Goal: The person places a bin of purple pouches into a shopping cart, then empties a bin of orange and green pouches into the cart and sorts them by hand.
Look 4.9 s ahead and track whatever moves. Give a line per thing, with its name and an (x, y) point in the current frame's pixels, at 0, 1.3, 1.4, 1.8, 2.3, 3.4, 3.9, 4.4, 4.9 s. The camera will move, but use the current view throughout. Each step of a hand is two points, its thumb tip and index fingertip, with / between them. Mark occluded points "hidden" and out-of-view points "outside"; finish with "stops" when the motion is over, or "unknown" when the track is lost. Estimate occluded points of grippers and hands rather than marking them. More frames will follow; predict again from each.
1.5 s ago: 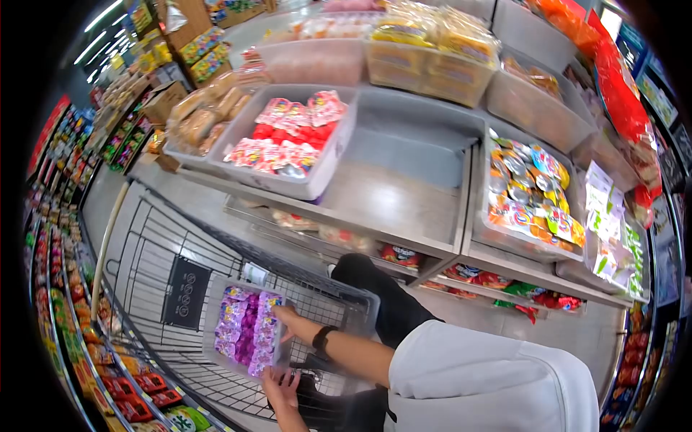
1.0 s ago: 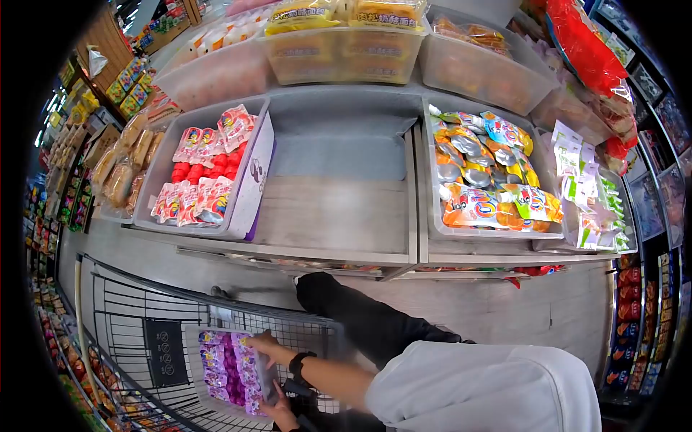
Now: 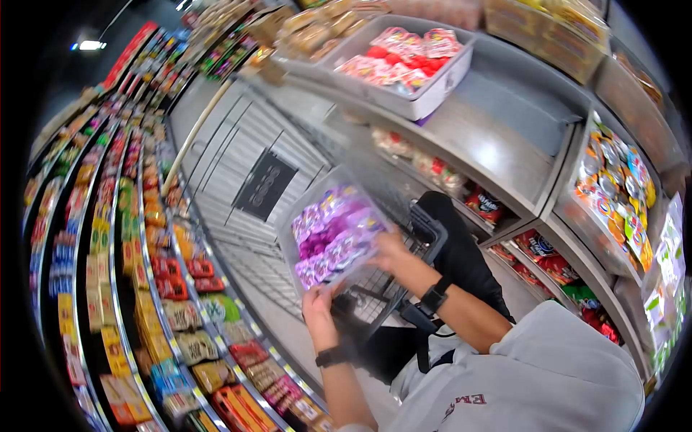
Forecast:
clear bin of purple pouches: (335, 234) (407, 237) (446, 229) (520, 189) (524, 143) (527, 113) (536, 103) (527, 99) (514, 103)
left hand: (326, 287)/(329, 287) (314, 328)/(314, 276) (334, 313)/(336, 265) (425, 242)/(430, 205) (430, 168)/(433, 155) (459, 114)/(453, 132) (495, 114)/(496, 134) (492, 105)/(483, 131) (490, 105)/(485, 123)
right hand: (367, 236)/(369, 215) (488, 350)/(506, 285) (513, 343)/(531, 283) (555, 281)/(566, 245) (564, 250)/(557, 237) (539, 164)/(508, 150) (542, 144)/(505, 132) (537, 139)/(504, 130) (549, 129)/(491, 142)

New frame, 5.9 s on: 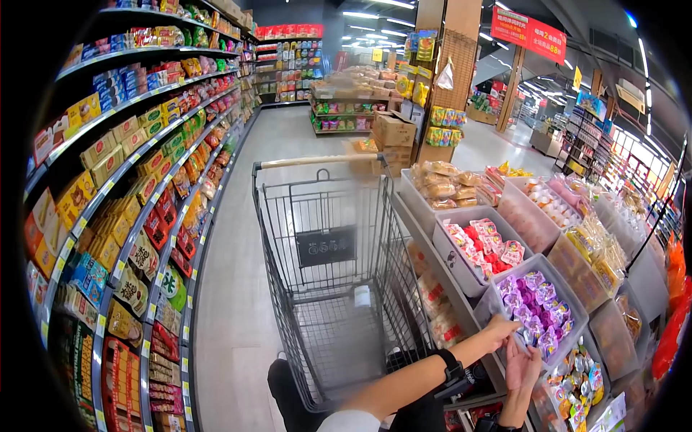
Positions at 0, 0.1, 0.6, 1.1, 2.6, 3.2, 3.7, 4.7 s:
wire shopping cart: (335, 283) (335, 283) (335, 283) (335, 283) (342, 296) (344, 295) (345, 296) (352, 281)
left hand: (520, 321)/(519, 322) (519, 322)/(517, 323) (521, 321)/(520, 329) (461, 343)/(457, 336) (352, 394)/(360, 388) (368, 399)/(368, 388) (374, 400)/(366, 388) (511, 312)/(525, 305)
right hand: (531, 344)/(521, 332) (532, 343)/(523, 331) (535, 343)/(523, 334) (537, 340)/(520, 331) (526, 343)/(538, 347) stops

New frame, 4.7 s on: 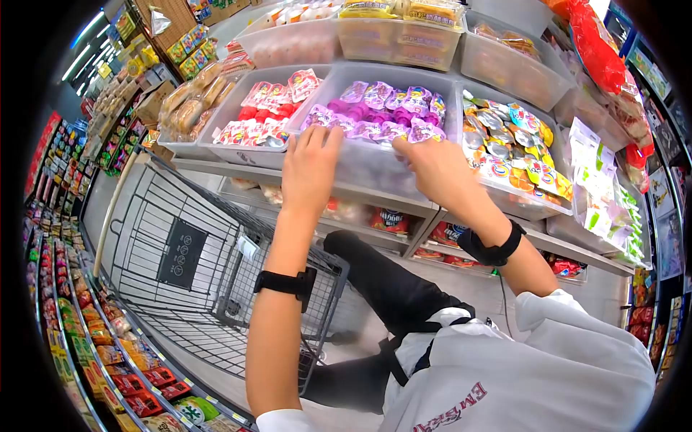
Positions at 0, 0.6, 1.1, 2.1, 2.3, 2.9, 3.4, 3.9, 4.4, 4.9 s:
clear bin of orange and green pouches: (510, 151) (510, 151) (510, 151) (517, 151) (514, 151) (512, 149) (519, 151) (526, 152) (530, 188) (523, 202)
left hand: (332, 152)/(340, 130) (334, 149)/(345, 129) (338, 146)/(342, 139) (484, 201)/(497, 176) (482, 194)/(496, 175) (475, 178)/(486, 172) (484, 181)/(496, 170) (503, 176)/(505, 164) (491, 234)/(501, 224) (488, 273)/(496, 258)
right hand: (415, 161)/(408, 152) (428, 174)/(409, 142) (425, 167)/(416, 156) (550, 225)/(561, 209) (550, 222)/(562, 203) (555, 206)/(560, 198) (561, 212)/(570, 205) (573, 208)/(581, 199) (569, 262)/(576, 252) (601, 253)/(574, 245)

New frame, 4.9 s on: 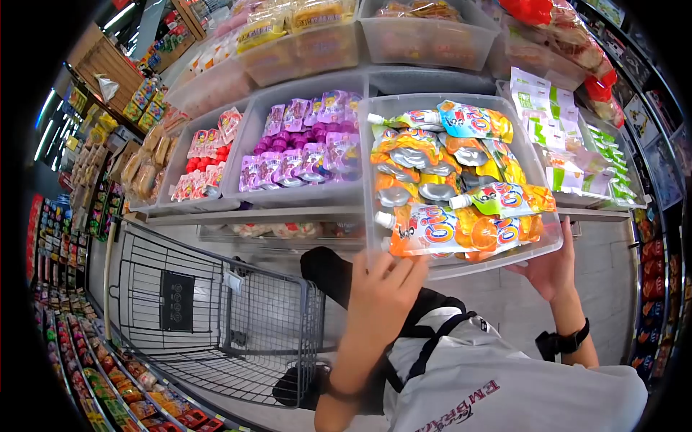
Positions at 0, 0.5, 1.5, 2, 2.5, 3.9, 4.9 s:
clear bin of orange and green pouches: (456, 181) (456, 189) (474, 215) (297, 284) (225, 305) (257, 323) (257, 323)
wire shopping cart: (214, 311) (214, 311) (214, 311) (214, 311) (214, 311) (222, 323) (254, 347)
left hand: (414, 275)/(419, 258) (404, 277)/(399, 255) (360, 264)/(346, 279) (222, 391)/(226, 406) (196, 374)/(198, 380) (301, 362)/(293, 355) (359, 372)/(348, 368)
right hand: (570, 215)/(536, 213) (548, 213)/(533, 187) (560, 201)/(561, 201) (315, 232)/(313, 214) (201, 281)/(205, 278) (254, 326)/(247, 318) (358, 358)/(353, 339)

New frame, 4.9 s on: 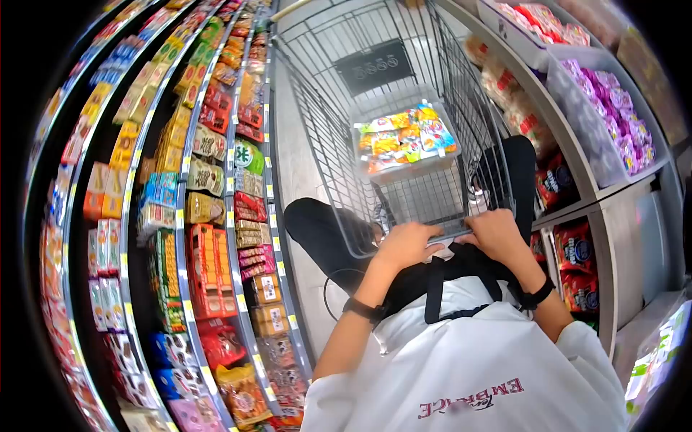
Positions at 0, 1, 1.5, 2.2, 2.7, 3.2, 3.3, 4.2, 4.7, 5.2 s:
wire shopping cart: (395, 130) (405, 132) (408, 138) (407, 147) (397, 105) stops
green-topped jelly pouch: (411, 146) (411, 146) (411, 146) hidden hidden hidden hidden hidden hidden (435, 127)
blue-topped jelly pouch: (435, 133) (435, 133) (435, 133) (435, 133) (435, 133) (435, 133) (435, 133) hidden hidden (402, 130)
left hand: (440, 245)/(436, 231) (443, 206)/(439, 202) (443, 205)/(436, 210) (409, 223)/(416, 216) unknown
right hand: (458, 238)/(474, 226) (461, 205)/(476, 194) (468, 212)/(483, 202) (529, 232)/(528, 213) unknown

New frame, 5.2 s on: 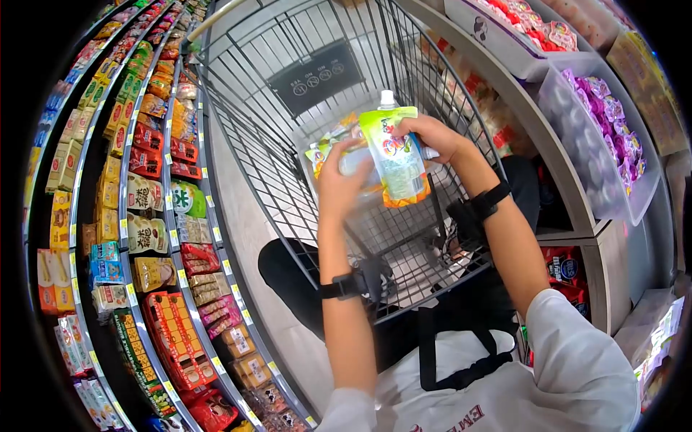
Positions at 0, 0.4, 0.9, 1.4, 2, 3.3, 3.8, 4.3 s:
green-topped jelly pouch: (396, 154) (407, 123) (430, 103) (424, 108) (418, 115) stops
blue-topped jelly pouch: (355, 161) (354, 149) (344, 141) (337, 141) (340, 127) (359, 122) stops
left hand: (369, 158)/(355, 143) (356, 152)/(344, 151) (333, 139)/(334, 138) (318, 142)/(329, 133) (317, 146)/(325, 130) (333, 142)/(347, 124) (340, 140)/(352, 127) (347, 139)/(352, 130)
right hand: (395, 129)/(383, 130) (407, 98)/(394, 96) (423, 78)/(411, 76) (417, 82)/(406, 81) (412, 87)/(401, 86) (422, 80)/(400, 84) stops

